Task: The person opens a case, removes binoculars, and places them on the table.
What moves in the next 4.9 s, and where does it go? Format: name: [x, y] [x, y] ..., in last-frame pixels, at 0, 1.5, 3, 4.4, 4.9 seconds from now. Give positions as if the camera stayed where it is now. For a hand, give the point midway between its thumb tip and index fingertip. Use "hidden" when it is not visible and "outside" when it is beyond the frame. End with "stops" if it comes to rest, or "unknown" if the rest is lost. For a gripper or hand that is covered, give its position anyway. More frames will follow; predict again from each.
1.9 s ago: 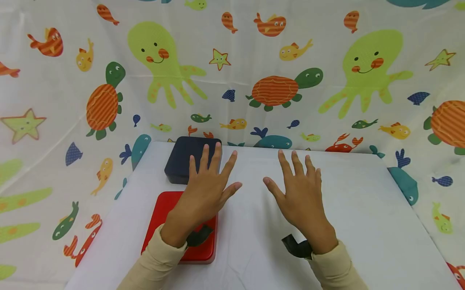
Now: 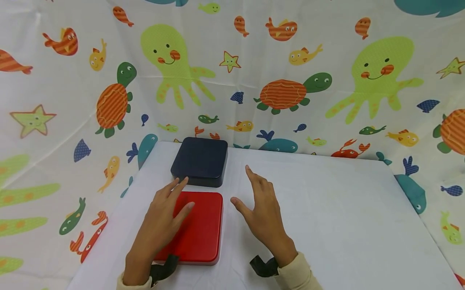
red square case lid: [190, 226] [187, 225] [195, 223] [242, 224] [254, 224]
left hand: [185, 193] [164, 217] [172, 217] [218, 216] [231, 217]
right hand: [234, 184] [207, 212] [217, 214] [262, 218] [276, 219]

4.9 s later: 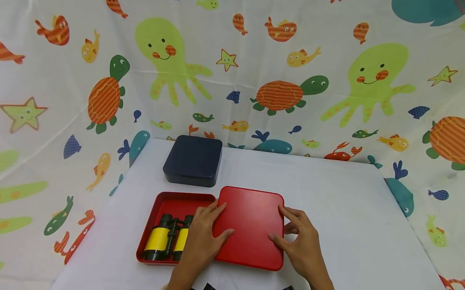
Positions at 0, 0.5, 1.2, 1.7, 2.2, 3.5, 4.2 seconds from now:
red square case lid: [248, 226] [259, 229] [266, 231] [267, 235] stops
left hand: [225, 218] [236, 221] [243, 224] [246, 227] [245, 229] [246, 225] [246, 218]
right hand: [270, 221] [280, 224] [285, 226] [285, 229] [283, 230] [283, 228] [268, 218]

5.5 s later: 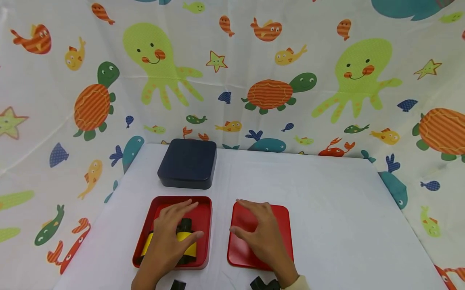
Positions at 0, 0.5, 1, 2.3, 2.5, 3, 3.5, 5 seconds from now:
yellow and black binoculars: [169, 242] [169, 242] [169, 242] [169, 242] [169, 242] [169, 242] [170, 240] [172, 234]
left hand: [197, 219] [178, 222] [166, 228] [159, 235] [159, 235] [161, 233] [161, 230] [156, 236]
right hand: [229, 215] [218, 215] [206, 217] [183, 227] [182, 228] [181, 227] [181, 226] [179, 233]

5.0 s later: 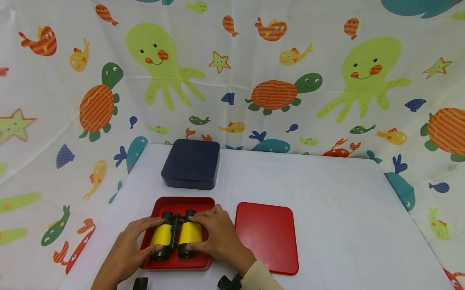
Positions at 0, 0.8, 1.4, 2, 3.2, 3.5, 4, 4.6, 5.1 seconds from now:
yellow and black binoculars: [176, 234] [177, 234] [177, 234] [178, 232] [178, 230] [180, 227] [188, 221] [207, 220] [227, 220]
left hand: [159, 237] [160, 237] [156, 237] [155, 238] [155, 237] [155, 234] [163, 229] [183, 225] [203, 223]
right hand: [182, 234] [182, 238] [187, 234] [189, 233] [191, 229] [192, 227] [200, 224] [220, 223] [240, 224]

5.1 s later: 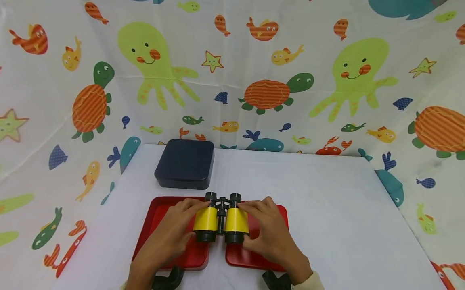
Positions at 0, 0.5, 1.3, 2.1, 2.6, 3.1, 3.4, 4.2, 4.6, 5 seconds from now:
yellow and black binoculars: [222, 219] [237, 220] [258, 225] [279, 230] [288, 232] [298, 233] [304, 233] [319, 233] [326, 234] [330, 234]
left hand: [197, 222] [214, 223] [238, 226] [260, 229] [269, 232] [278, 231] [285, 230] [301, 232] [308, 232] [313, 232]
right hand: [235, 222] [250, 226] [273, 231] [296, 234] [303, 237] [313, 238] [319, 240] [335, 241] [341, 241] [346, 242]

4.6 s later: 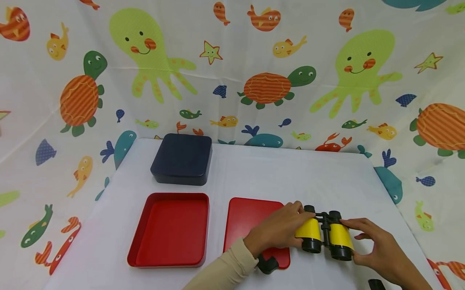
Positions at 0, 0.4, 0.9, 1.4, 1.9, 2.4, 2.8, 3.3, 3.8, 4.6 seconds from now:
left hand: [307, 230] [311, 230] [315, 229] [317, 228] [317, 228] [316, 223] [308, 217] [288, 207] [272, 203] [251, 193]
right hand: [340, 239] [345, 240] [348, 238] [350, 237] [350, 235] [339, 227] [324, 218] [311, 206] [296, 199] [269, 190]

